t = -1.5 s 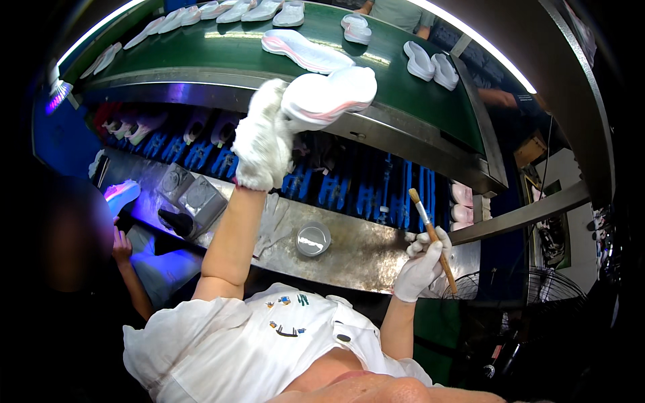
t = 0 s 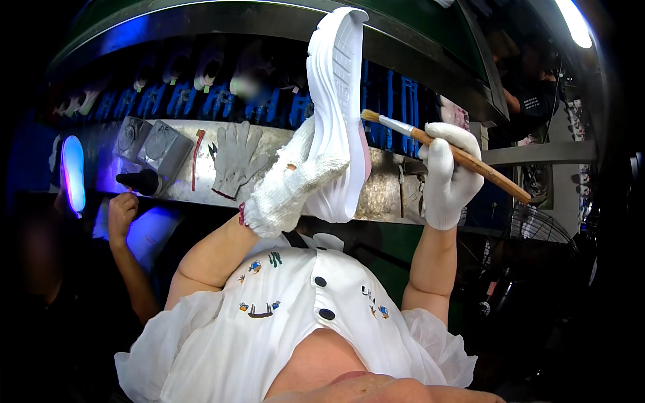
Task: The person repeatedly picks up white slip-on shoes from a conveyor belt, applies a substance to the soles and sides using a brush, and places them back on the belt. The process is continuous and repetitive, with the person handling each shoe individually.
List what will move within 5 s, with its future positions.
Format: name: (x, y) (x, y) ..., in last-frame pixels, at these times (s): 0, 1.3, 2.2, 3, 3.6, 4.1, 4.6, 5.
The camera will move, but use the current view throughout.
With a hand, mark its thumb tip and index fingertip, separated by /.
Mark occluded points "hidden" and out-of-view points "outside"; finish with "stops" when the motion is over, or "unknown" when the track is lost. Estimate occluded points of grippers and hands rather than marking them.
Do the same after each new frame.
wooden-handled brush: (445, 153) (450, 172) (359, 166) (379, 151) (359, 166) (335, 169) (326, 172) (327, 170)
white and pink shoe sole: (338, 116) (281, 87) (272, 52) outside stops
white and pink shoe sole: outside outside outside outside outside outside (181, 27) (216, 182)
left hand: (342, 157)/(332, 117) (224, 96)/(289, 82) (204, 38)/(287, 35) outside outside outside unknown
right hand: (428, 140)/(429, 125) (464, 187)/(457, 158) (315, 197)/(329, 184) (371, 159)/(376, 130) (349, 160)/(351, 145) (325, 168)/(327, 162) (314, 172)/(317, 166) (318, 170)/(320, 163)

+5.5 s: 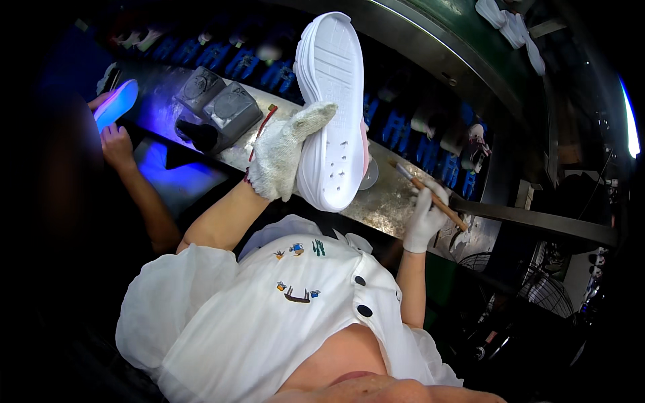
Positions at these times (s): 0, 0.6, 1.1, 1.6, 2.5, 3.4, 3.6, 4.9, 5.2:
wooden-handled brush: (430, 195) (446, 204) (458, 174) (449, 211) (451, 213) (444, 196) (443, 199) (490, 176) (505, 143)
white and pink shoe sole: (332, 113) (351, 127) (357, 144) (340, 134) outside outside stops
white and pink shoe sole: outside outside outside outside outside outside outside (379, 10) (394, 74)
left hand: (327, 108)/(360, 119) (349, 151)/(367, 127) (348, 176)/(372, 146) (336, 122)/(356, 132) outside outside outside (350, 4)/(401, 29) (380, 103)/(403, 111)
right hand: (424, 188)/(426, 181) (435, 198)/(441, 187) (444, 165)/(448, 154) (428, 201)/(431, 193) (456, 210)/(454, 204) (446, 193)/(442, 186) (447, 194)/(443, 189) (499, 178)/(493, 168) (505, 141)/(504, 129)

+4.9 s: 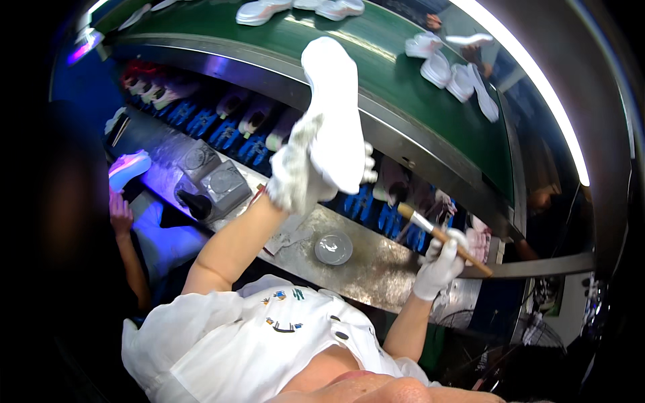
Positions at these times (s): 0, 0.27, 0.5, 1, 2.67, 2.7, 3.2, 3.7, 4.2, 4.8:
wooden-handled brush: (444, 239) (448, 208) (434, 195) (445, 172) (423, 236) (425, 240) (428, 268) (418, 254) (435, 247) (421, 228)
white and pink shoe sole: (334, 115) (344, 167) (347, 176) (348, 187) (297, 10) stops
white and pink shoe sole: (423, 44) (423, 44) (423, 44) (423, 44) (423, 44) (423, 44) (413, 33) (343, 74) (329, 122) (335, 175)
left hand: (315, 109)/(358, 124) (336, 191)/(361, 194) (345, 209)/(364, 211) (345, 235)/(361, 228) (290, 34)/(330, 44) (300, 30)/(333, 41) (415, 36)/(399, 35) (328, 81)/(316, 67) (295, 127)/(336, 128) (323, 220)/(337, 178)
right hand: (453, 239)/(448, 230) (447, 206)/(447, 195) (431, 189)/(431, 178) (433, 163)/(434, 155) (423, 243)/(422, 229) (423, 242)/(424, 230) (432, 267)/(429, 260) (425, 255)/(421, 246) (445, 248)/(440, 238) (409, 220)/(410, 210)

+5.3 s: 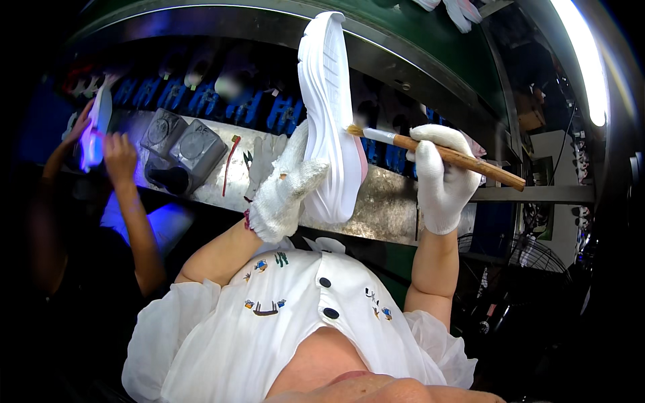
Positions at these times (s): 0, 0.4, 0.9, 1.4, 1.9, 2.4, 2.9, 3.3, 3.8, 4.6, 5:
wooden-handled brush: (436, 152) (440, 189) (457, 190) (438, 190) (429, 204) (432, 208) (437, 210) (441, 216) (469, 199) (459, 163) (452, 188)
white and pink shoe sole: (331, 118) (312, 106) (280, 54) outside stops
white and pink shoe sole: outside outside outside outside outside outside (355, 9) (358, 7) (370, 106) (362, 125) (349, 113)
left hand: (326, 159)/(324, 122) (291, 132)/(311, 108) (221, 65)/(307, 57) outside outside (342, 29)/(322, 14) (281, 8)/outside outside/(374, 9) (365, 161)/(349, 108) (371, 193)/(352, 131) (357, 165)/(348, 118)
right hand: (416, 141)/(415, 131) (415, 175)/(416, 165) (468, 191)/(459, 179) (442, 186)/(436, 178) (434, 202)/(429, 194) (438, 205)/(432, 198) (443, 207)/(438, 200) (449, 213)/(443, 205) (473, 196)/(469, 182) (441, 151)/(443, 140) (421, 173)/(426, 165)

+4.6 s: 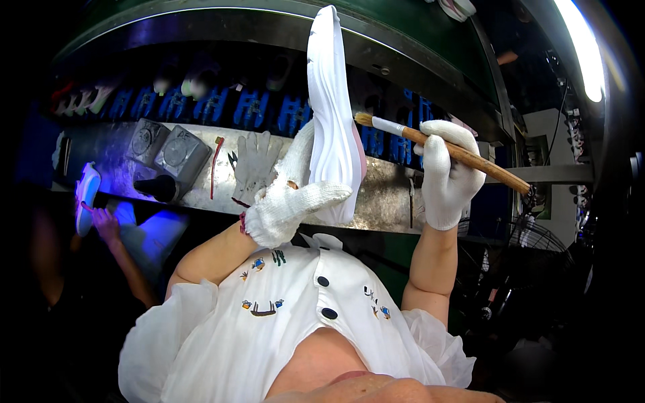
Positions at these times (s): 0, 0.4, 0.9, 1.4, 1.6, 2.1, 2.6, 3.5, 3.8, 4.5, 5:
wooden-handled brush: (443, 148) (436, 175) (465, 191) (443, 193) (437, 192) (434, 193) (439, 184) (431, 149) (430, 129) (435, 175) (434, 181)
white and pink shoe sole: (334, 116) (319, 105) (274, 70) outside outside stops
white and pink shoe sole: outside outside outside outside outside outside outside (315, 97) (316, 108) (266, 85) outside
left hand: (348, 187)/(329, 123) (331, 158)/(323, 109) (210, 87)/(298, 76) outside outside outside (226, 2)/outside (335, 165)/(321, 108) (330, 169)/(316, 119) (240, 107)/(289, 90) outside
right hand: (422, 136)/(424, 125) (402, 161)/(406, 152) (474, 188)/(470, 169) (448, 190)/(442, 180) (438, 187)/(432, 179) (438, 190)/(431, 183) (449, 182)/(441, 174) (420, 140)/(414, 128) (415, 119)/(414, 109) (426, 164)/(426, 151) (441, 179)/(435, 171)

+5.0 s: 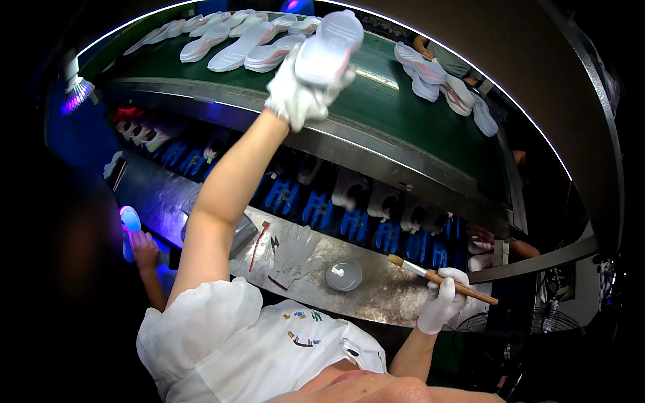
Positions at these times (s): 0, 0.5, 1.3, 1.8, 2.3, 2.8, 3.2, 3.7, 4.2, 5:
wooden-handled brush: (442, 281) (444, 307) (431, 286) (389, 278) (372, 280) (373, 290) (445, 270) (437, 237) (451, 204) (450, 255)
white and pink shoe sole: (330, 47) (326, 42) (322, 36) stops
white and pink shoe sole: (420, 62) (388, 71) (329, 92) (348, 133) (318, 106) (289, 83) (344, 192) (364, 232) (365, 241) (318, 138)
left hand: (295, 49)/(341, 56) (432, 92)/(426, 79) (327, 80)/(330, 60) (356, 130)/(353, 122) (250, 106)/(255, 80) (259, 76)/(293, 63) (323, 202)/(356, 192) (364, 269)/(355, 222) (357, 275)/(361, 236) (269, 117)/(328, 123)
right hand: (448, 279)/(444, 272) (449, 306)/(445, 301) (435, 284)/(430, 279) (383, 276)/(383, 273) (364, 277)/(366, 273) (363, 284)/(366, 280) (446, 268)/(443, 260) (429, 231)/(430, 221) (443, 196)/(441, 190) (455, 255)/(451, 244)

